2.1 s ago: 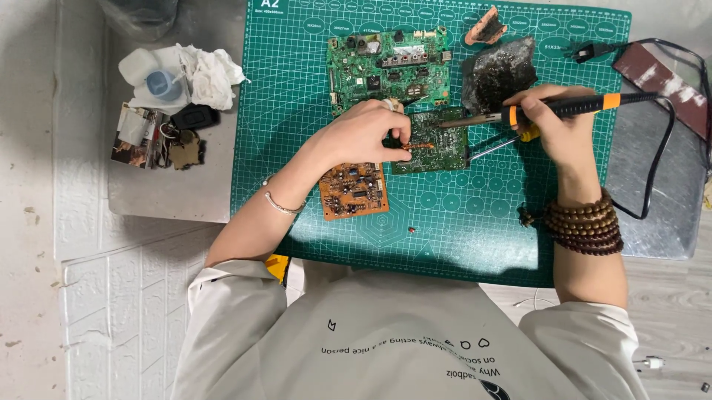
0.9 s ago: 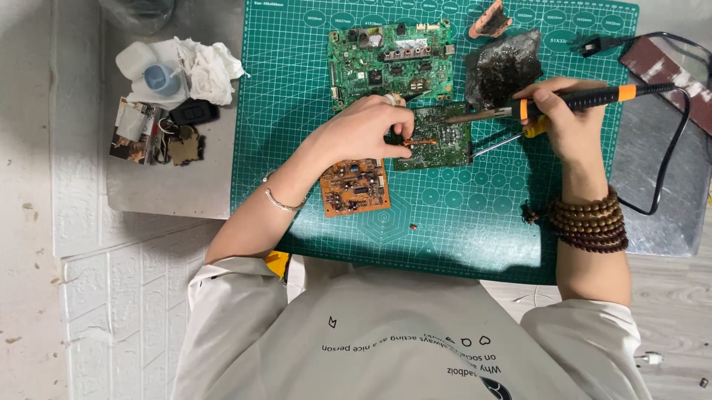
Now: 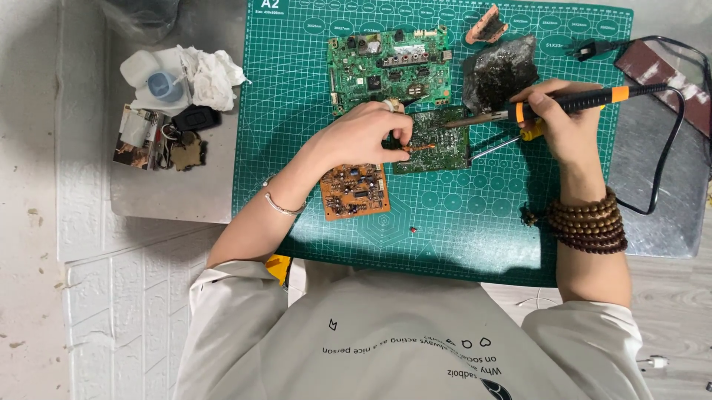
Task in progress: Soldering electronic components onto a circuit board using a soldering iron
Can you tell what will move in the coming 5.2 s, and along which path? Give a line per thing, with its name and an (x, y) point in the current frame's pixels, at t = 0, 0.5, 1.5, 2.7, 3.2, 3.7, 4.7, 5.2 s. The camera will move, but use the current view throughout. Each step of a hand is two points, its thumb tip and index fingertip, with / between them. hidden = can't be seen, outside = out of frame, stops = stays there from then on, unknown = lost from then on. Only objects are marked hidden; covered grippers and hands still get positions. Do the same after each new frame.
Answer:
left hand: (407, 160)/(401, 148) (403, 160)/(406, 148) (405, 161)/(406, 149) (405, 163)/(404, 149) (404, 163)/(405, 147) (412, 155)/(409, 149) (422, 144)/(409, 148) (420, 145)/(410, 149)

